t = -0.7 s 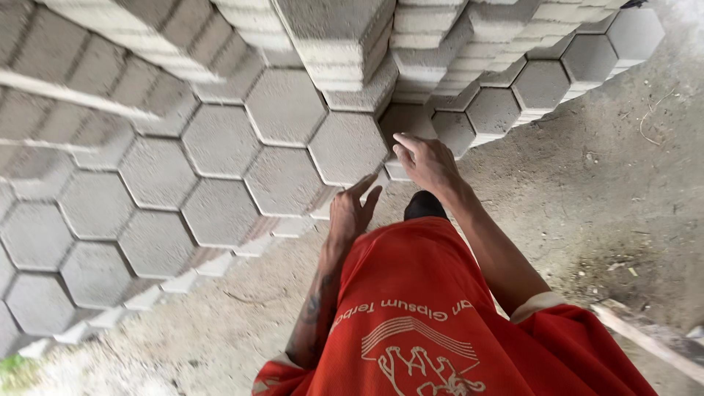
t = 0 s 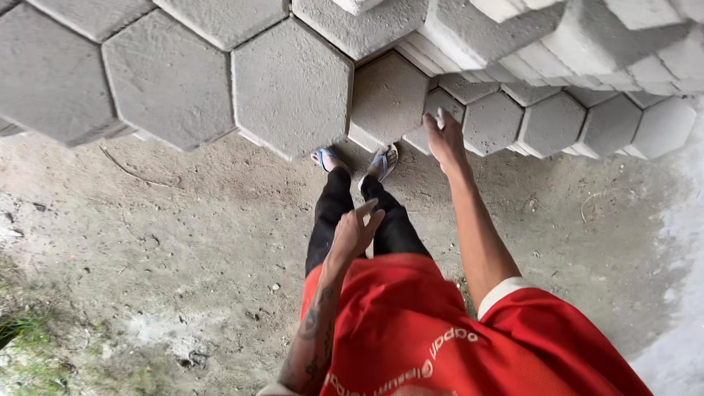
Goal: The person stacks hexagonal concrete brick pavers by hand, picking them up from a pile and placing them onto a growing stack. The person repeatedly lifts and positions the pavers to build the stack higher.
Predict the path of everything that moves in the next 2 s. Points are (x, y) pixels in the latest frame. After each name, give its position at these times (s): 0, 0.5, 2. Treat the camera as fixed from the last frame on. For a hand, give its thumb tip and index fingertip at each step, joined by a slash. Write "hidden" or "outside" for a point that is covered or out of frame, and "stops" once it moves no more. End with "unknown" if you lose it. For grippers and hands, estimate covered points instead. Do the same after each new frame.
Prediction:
gray hexagonal concrete paver: (388, 97) (391, 101) (397, 228)
left hand: (383, 213)/(378, 203) (368, 138)/(363, 164) (344, 244)/(322, 200)
right hand: (424, 114)/(439, 111) (416, 126)/(420, 122) (467, 242)/(464, 196)

